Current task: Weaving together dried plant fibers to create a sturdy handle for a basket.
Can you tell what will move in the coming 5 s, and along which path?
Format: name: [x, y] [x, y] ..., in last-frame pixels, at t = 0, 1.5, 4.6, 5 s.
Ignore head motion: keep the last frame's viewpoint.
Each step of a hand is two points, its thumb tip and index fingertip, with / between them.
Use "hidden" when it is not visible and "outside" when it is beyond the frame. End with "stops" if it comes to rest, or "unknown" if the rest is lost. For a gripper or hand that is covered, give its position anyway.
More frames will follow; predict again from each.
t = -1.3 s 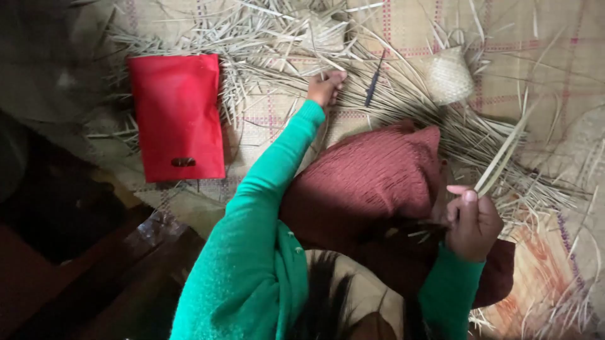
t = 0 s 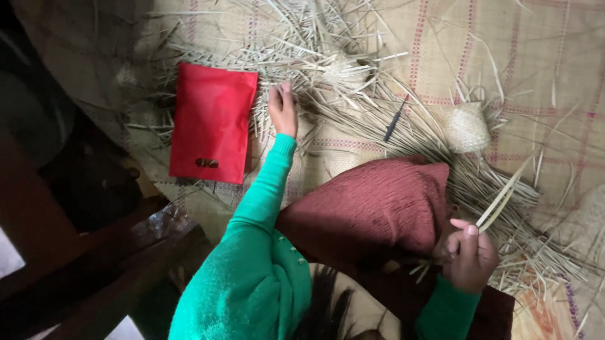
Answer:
bunch of dried fiber strips: [493, 210] [427, 173] [472, 281] [512, 198]
left hand: [287, 88]/[289, 96] [415, 183]/[427, 196] [268, 98]/[275, 97] [442, 163]/[445, 179]
right hand: [474, 229]/[455, 225] [413, 192]/[400, 184] [512, 279]/[515, 280] [471, 202]/[462, 175]

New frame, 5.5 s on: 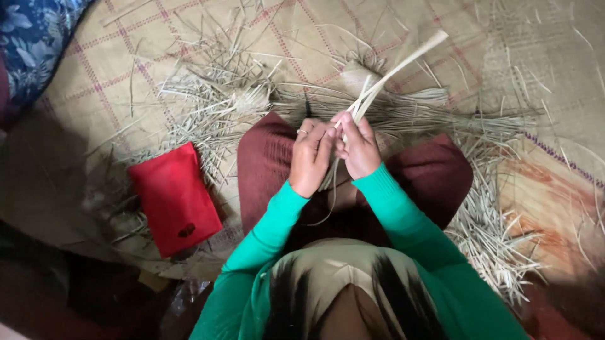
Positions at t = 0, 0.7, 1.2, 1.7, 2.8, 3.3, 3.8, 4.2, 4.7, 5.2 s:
bunch of dried fiber strips: [357, 109] [372, 128] [377, 133] [370, 123] [329, 116] [201, 139] [240, 135] [306, 144] [313, 142] [308, 127]
unfinished small woven basket with loose fiber ends: [253, 97] [253, 97] [253, 97] [253, 97] [253, 97] [249, 103] [335, 110] [332, 193] [307, 208] [307, 208]
left hand: [331, 133]/[338, 130] [355, 153]/[360, 160] [362, 143]/[369, 152] [362, 130]/[368, 140] [318, 140]/[327, 138] [204, 147]/[217, 139] [244, 146]/[259, 139] [301, 155]/[318, 152] [313, 146]/[326, 137] [297, 98]/[310, 91]
right hand: [348, 116]/[335, 118] [376, 117]/[362, 124] [409, 100]/[386, 90] [379, 115]/[361, 107] [364, 69]/[334, 74] [264, 108]/[254, 88] [358, 116]/[361, 98] [346, 216]/[349, 195] [334, 177]/[323, 166] [319, 169]/[314, 165]

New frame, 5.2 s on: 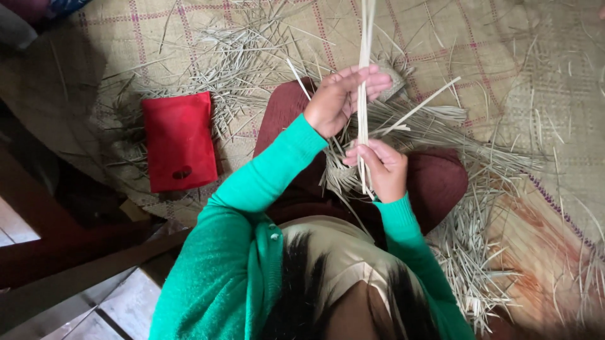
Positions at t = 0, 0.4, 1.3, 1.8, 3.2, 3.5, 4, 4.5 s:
bunch of dried fiber strips: [363, 104] [374, 113] [384, 124] [384, 122] [382, 127] [383, 126] [385, 129] [379, 131]
left hand: [363, 72]/[376, 70] [373, 120]/[385, 121] [370, 134]/[375, 136] [370, 133]/[372, 135] [366, 142]/[368, 142] [366, 143]/[368, 145] [368, 144]/[369, 142] [364, 147]/[363, 142]
right hand: [361, 149]/[356, 144] [373, 154]/[365, 158] [381, 133]/[377, 125] [381, 131]/[379, 130] [373, 137]/[375, 139] [375, 139]/[378, 142] [376, 138]/[374, 142] [371, 140]/[368, 141]

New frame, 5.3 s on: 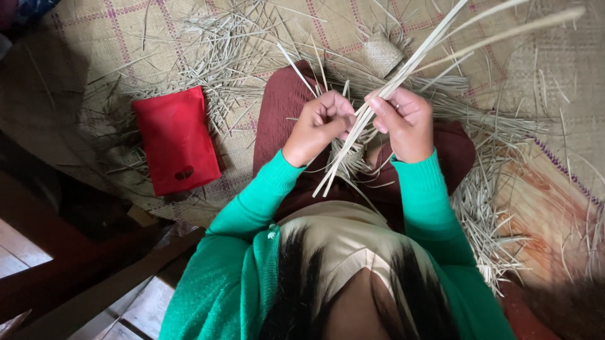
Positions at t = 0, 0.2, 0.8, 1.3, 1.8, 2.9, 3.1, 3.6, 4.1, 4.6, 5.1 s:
bunch of dried fiber strips: [378, 97] [378, 97] [379, 94] [385, 94] [371, 89] [372, 98] [374, 99] [378, 108] [368, 116] [374, 126] [363, 110]
left hand: [351, 121]/[354, 112] [351, 121]/[361, 110] [357, 124]/[354, 124] [354, 124]/[356, 118] [351, 116]/[366, 128] [353, 127]/[363, 137] [354, 124]/[364, 133] [354, 128]/[364, 136] [356, 133]/[364, 145] [358, 138]/[366, 147] [345, 124]/[356, 134]
right hand: [373, 101]/[370, 96] [372, 100]/[369, 94] [369, 100]/[367, 100] [372, 100]/[370, 102] [375, 104]/[369, 103] [361, 122]/[369, 121] [361, 119]/[365, 123] [363, 119]/[360, 113] [363, 121]/[373, 104] [365, 120]/[370, 108] [353, 124]/[367, 115]

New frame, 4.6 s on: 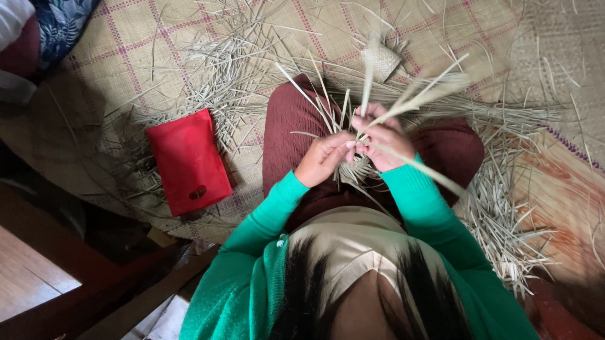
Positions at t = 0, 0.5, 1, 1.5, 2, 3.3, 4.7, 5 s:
bunch of dried fiber strips: [364, 127] [352, 114] [346, 116] [348, 120] [346, 121] [345, 122] [350, 122] [350, 126]
left hand: [348, 142]/[358, 149] [336, 129]/[347, 138] [334, 128]/[345, 137] [340, 132]/[346, 145] [340, 133]/[347, 146] [341, 129]/[351, 143] [341, 134]/[351, 149] [342, 135]/[352, 148]
right hand: [355, 123]/[359, 111] [343, 128]/[357, 118] [341, 131]/[349, 124] [347, 128]/[348, 125] [351, 126]/[354, 123] [349, 124]/[354, 119] [351, 123]/[351, 128] [353, 126]/[354, 117]

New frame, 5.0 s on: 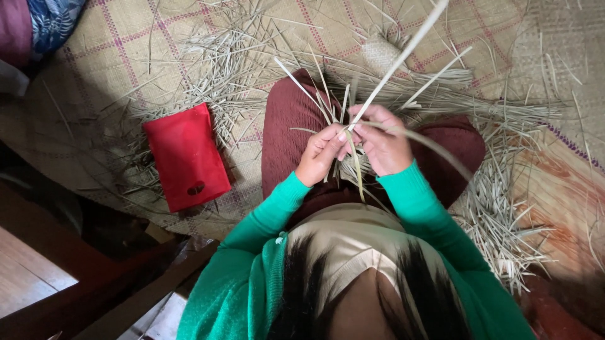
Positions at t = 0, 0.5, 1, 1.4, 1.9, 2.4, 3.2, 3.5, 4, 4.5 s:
right hand: [355, 123]/[356, 114] [355, 134]/[347, 126] [349, 132]/[352, 130] [351, 127]/[351, 129] [351, 127]/[350, 129] [352, 127]/[352, 130] [351, 125]/[348, 120] [355, 124]/[354, 123] [354, 125]/[351, 123] [351, 132]/[345, 122]

